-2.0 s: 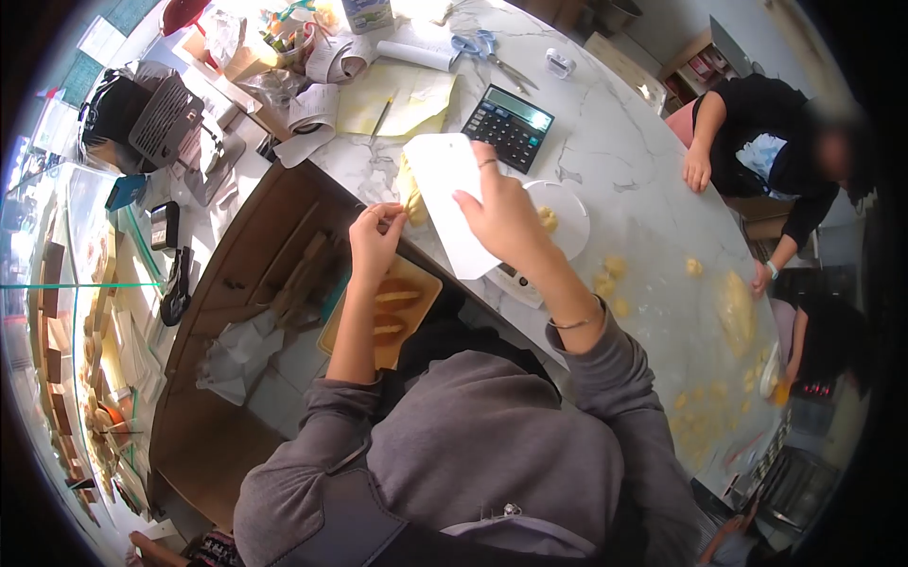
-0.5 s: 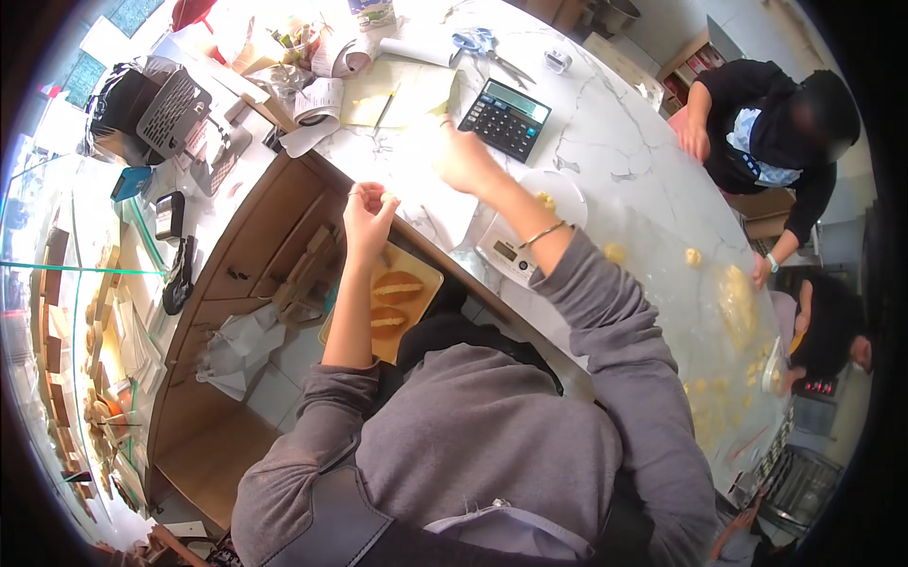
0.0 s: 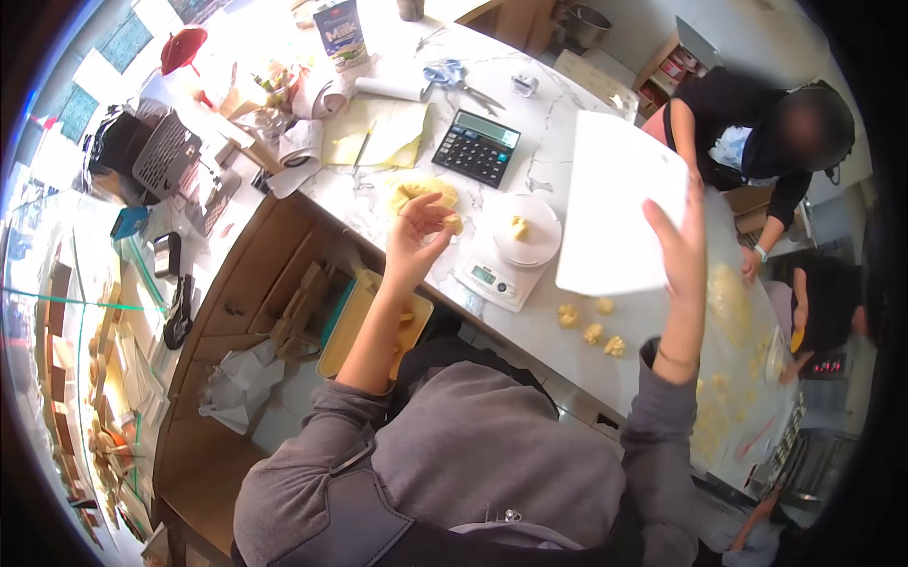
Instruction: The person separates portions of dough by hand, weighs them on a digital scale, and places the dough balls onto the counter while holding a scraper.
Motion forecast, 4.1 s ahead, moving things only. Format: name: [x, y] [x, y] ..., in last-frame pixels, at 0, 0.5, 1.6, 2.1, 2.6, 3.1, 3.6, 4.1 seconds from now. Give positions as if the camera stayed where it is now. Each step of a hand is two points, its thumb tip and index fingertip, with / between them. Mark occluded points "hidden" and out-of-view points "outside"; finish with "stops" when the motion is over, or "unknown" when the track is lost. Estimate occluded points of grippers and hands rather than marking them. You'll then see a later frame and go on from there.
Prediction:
white plastic dough scraper: [619, 206] [679, 324] hidden [675, 313] [674, 313] [589, 241] [555, 228] [558, 217]
left hand: [449, 227]/[451, 210] [525, 235]/[527, 225] [466, 216]/[471, 197] [461, 215]/[466, 198] [450, 208]/[454, 196] [521, 228]/[526, 215] [520, 223]/[515, 217] [508, 221]/[509, 218]
right hand: [650, 202]/[667, 167] [706, 333]/[724, 313] unknown

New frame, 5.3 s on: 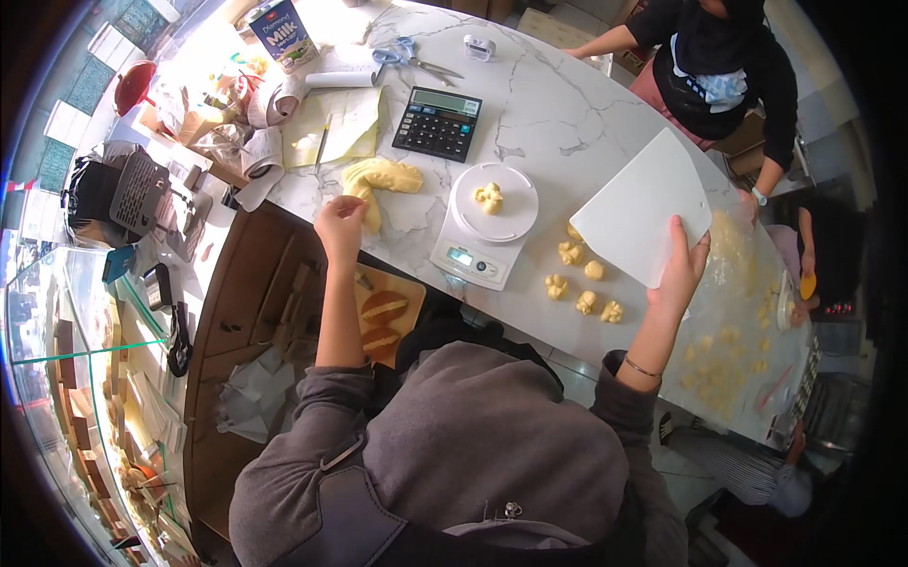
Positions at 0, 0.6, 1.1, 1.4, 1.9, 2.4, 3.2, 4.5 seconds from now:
white plastic dough scraper: [643, 210] [653, 213] [684, 244] [701, 291] [709, 340] [619, 245] [341, 190] [327, 200]
long yellow dough strip: [375, 176] [375, 176] [375, 176] [375, 176] [375, 176] [375, 176] [356, 215] [354, 178]
small dough ball: [488, 197] [488, 197] [488, 197] [495, 199] [578, 249] [567, 247] stops
left hand: [362, 205]/[358, 202] [365, 202]/[358, 198] [452, 198]/[459, 183] [493, 208]/[503, 190] [574, 240]/[583, 242] [405, 218]/[388, 195] [377, 233]/[339, 208] [359, 228]/[348, 221]
right hand: [678, 217]/[695, 207] [689, 224]/[703, 214] [715, 258]/[728, 250] [729, 307]/[741, 303] [731, 358]/[737, 355] [653, 259]/[680, 242] [348, 197]/[336, 170] [339, 193]/[332, 168]

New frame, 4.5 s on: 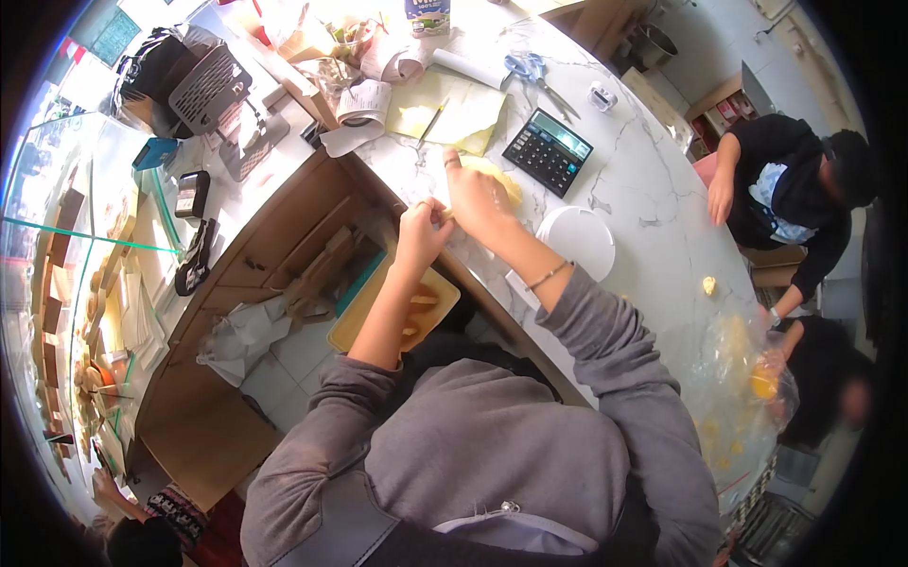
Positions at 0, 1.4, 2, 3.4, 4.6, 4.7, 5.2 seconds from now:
white plastic dough scraper: [440, 184] [715, 262] [707, 266] [476, 223] [702, 230] [727, 268] [729, 329]
left hand: [451, 222]/[443, 210] [443, 212]/[435, 185] [458, 217]/[451, 217] [445, 211]/[442, 212] [554, 240]/[549, 226] [581, 255]/[578, 242] [579, 253]/[585, 234]
right hand: [456, 183]/[455, 154] [745, 279]/[766, 257] [738, 279]/[756, 257] [479, 213]/[494, 171] [729, 240]/[750, 214] [754, 282]/[773, 260] [751, 347]/[773, 331]

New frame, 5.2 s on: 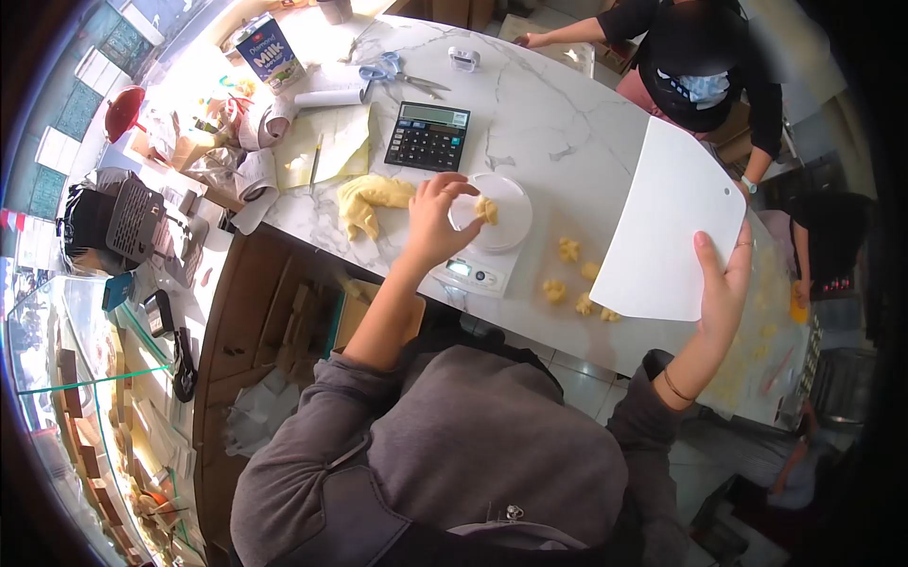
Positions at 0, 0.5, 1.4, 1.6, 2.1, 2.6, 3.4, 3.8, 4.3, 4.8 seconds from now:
white plastic dough scraper: [670, 224] [670, 220] [667, 224] [666, 223] [665, 222] [594, 204] [358, 239] [356, 227] [578, 154] [650, 203]
left hand: [479, 221]/[474, 201] [418, 200]/[412, 187] [396, 206]/[392, 198] [397, 207]/[392, 198] [339, 223]/[336, 215] [350, 237]/[342, 223] [342, 240]/[340, 233] [345, 245]/[338, 244] [449, 213]/[446, 203] [481, 213]/[484, 206]
right hand: [704, 233]/[727, 201] [707, 231]/[731, 197] [706, 236]/[729, 203] [706, 234]/[728, 203] [703, 232]/[724, 201] [632, 204]/[652, 164] [360, 234]/[352, 197] [355, 210]/[356, 172] [612, 146]/[631, 106] [688, 208]/[711, 177]

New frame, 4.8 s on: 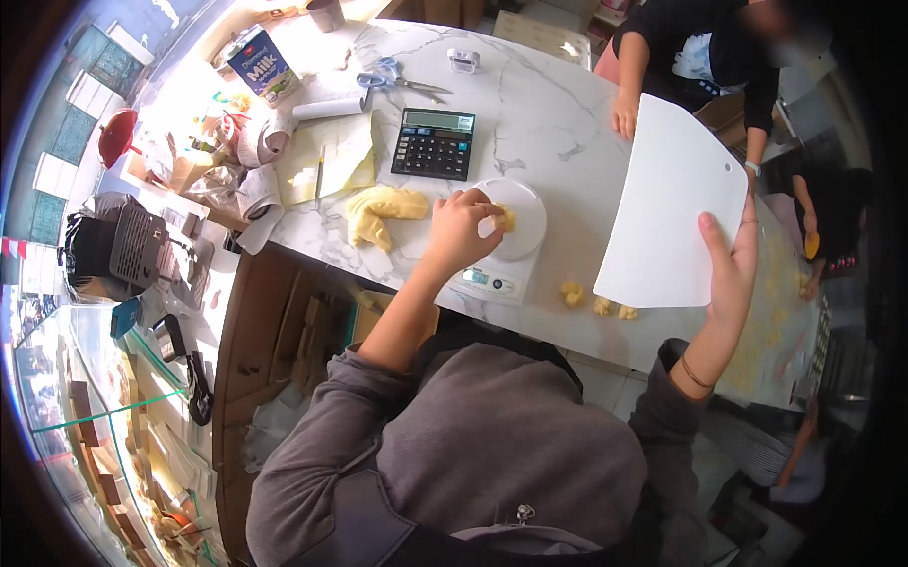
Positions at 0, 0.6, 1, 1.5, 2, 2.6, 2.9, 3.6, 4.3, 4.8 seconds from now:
white plastic dough scraper: [670, 207] [674, 222] [688, 234] [718, 248] [735, 248] [720, 272] [728, 280] [710, 250] [712, 276] [636, 230]
small dough ball: [505, 220] [505, 220] [505, 220] [505, 220] [505, 220] [511, 223] [536, 232] [589, 254] stops
left hand: [496, 221]/[499, 214] [397, 204]/[392, 188] [364, 240]/[354, 227] [366, 236]/[343, 220] [405, 231]/[400, 221] [519, 229]/[509, 219] [585, 256]/[588, 253] [577, 249]/[591, 233] [576, 238]/[572, 234] [367, 243]/[350, 238]
right hand: [708, 212]/[727, 177] [713, 235]/[733, 204] [725, 249]/[742, 222] [755, 264]/[768, 240] [768, 265]/[780, 244] [751, 290]/[765, 271] [758, 299]/[772, 285] [741, 265]/[756, 244] [743, 288]/[756, 276] [677, 234]/[691, 204]

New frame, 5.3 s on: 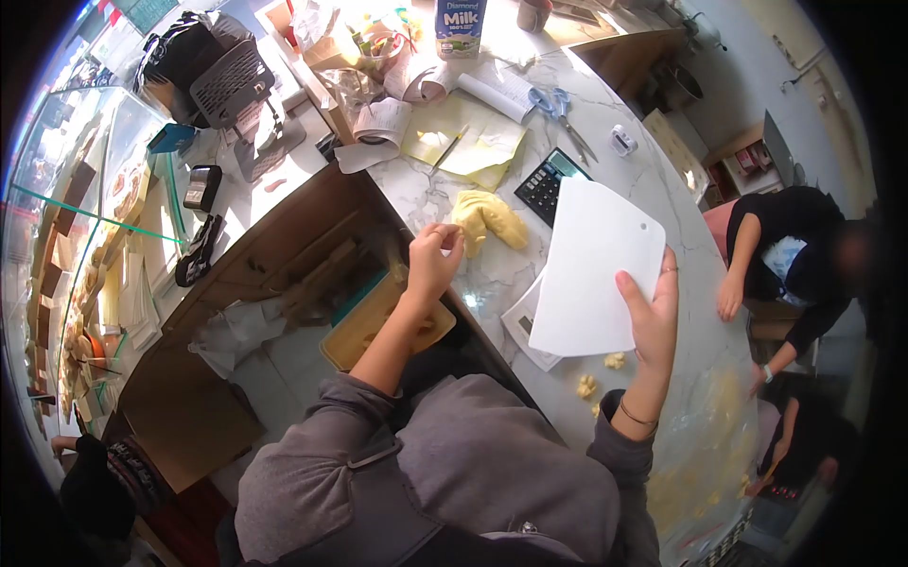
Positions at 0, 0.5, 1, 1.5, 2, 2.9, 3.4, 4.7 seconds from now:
white plastic dough scraper: [596, 266] [468, 222] [453, 218] [546, 208] [684, 265] [461, 243] [466, 207] [717, 343]
long yellow dough strip: [484, 213] [459, 235] [486, 216] stops
small dough ball: hidden hidden hidden [504, 261] [583, 297] stops
left hand: [467, 240]/[459, 226] [455, 245]/[451, 225] [464, 252]/[452, 226] [506, 271]/[500, 249] [573, 319]/[591, 300] [439, 239]/[441, 229] [448, 247]/[443, 242] [563, 268]/[572, 253]
right hand: [625, 272]/[645, 236] [482, 223]/[480, 186] [466, 226]/[469, 185] [560, 203]/[594, 167] [715, 280]/[741, 254] [463, 226]/[478, 184] [467, 187]/[487, 158] [744, 359]/[761, 342]

